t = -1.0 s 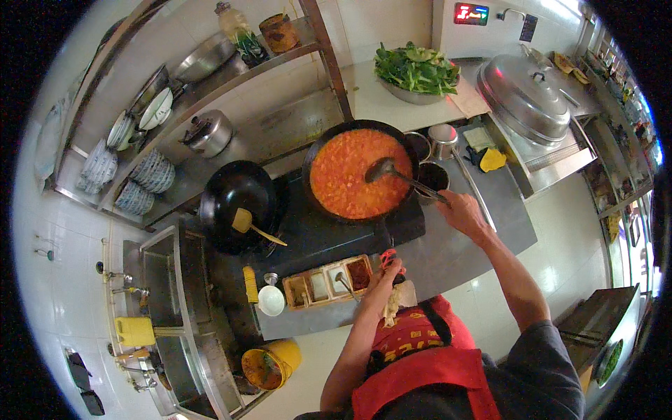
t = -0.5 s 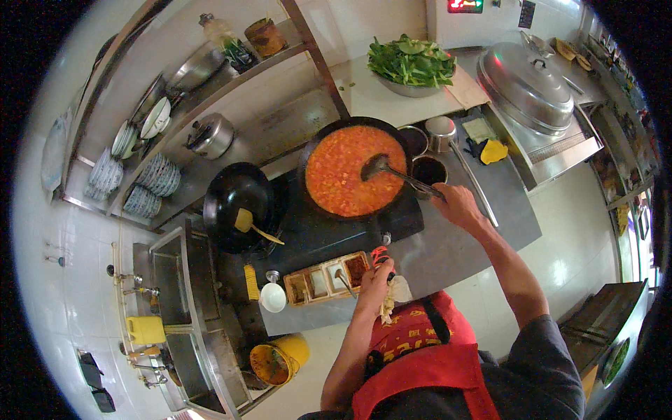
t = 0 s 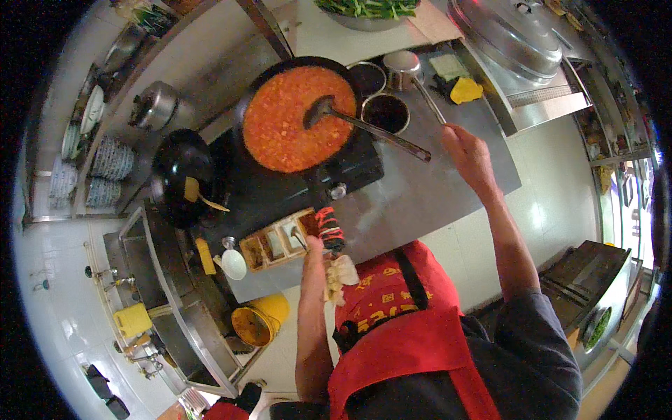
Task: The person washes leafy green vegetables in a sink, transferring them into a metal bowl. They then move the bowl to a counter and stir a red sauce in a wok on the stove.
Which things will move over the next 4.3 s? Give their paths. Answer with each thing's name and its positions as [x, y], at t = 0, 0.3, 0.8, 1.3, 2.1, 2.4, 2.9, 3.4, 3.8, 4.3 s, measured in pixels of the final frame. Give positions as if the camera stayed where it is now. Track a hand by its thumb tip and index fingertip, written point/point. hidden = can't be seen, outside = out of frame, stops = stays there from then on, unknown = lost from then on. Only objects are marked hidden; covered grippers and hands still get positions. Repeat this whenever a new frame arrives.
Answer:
crumpled pale yellow cloth: [339, 276] [353, 300] [365, 282] [409, 328] [435, 340] [422, 342] [411, 322] [402, 321] [389, 330] [307, 306]
left hand: [309, 238]/[331, 237] [338, 282]/[352, 285] [378, 290]/[368, 275] [422, 337]/[410, 327] [420, 312]/[414, 311] [395, 328]/[412, 308] [384, 312]/[405, 301] [373, 338]/[387, 324] [365, 329]/[376, 322] [293, 313]/[295, 307]
right hand: [445, 140]/[447, 135] [446, 219]/[445, 219] [380, 300]/[368, 297] [405, 314]/[386, 332] [448, 355]/[422, 344] [423, 358]/[402, 330] [413, 380]/[396, 353] [399, 328]/[380, 332] [378, 340]/[368, 333] [392, 334]/[388, 326]

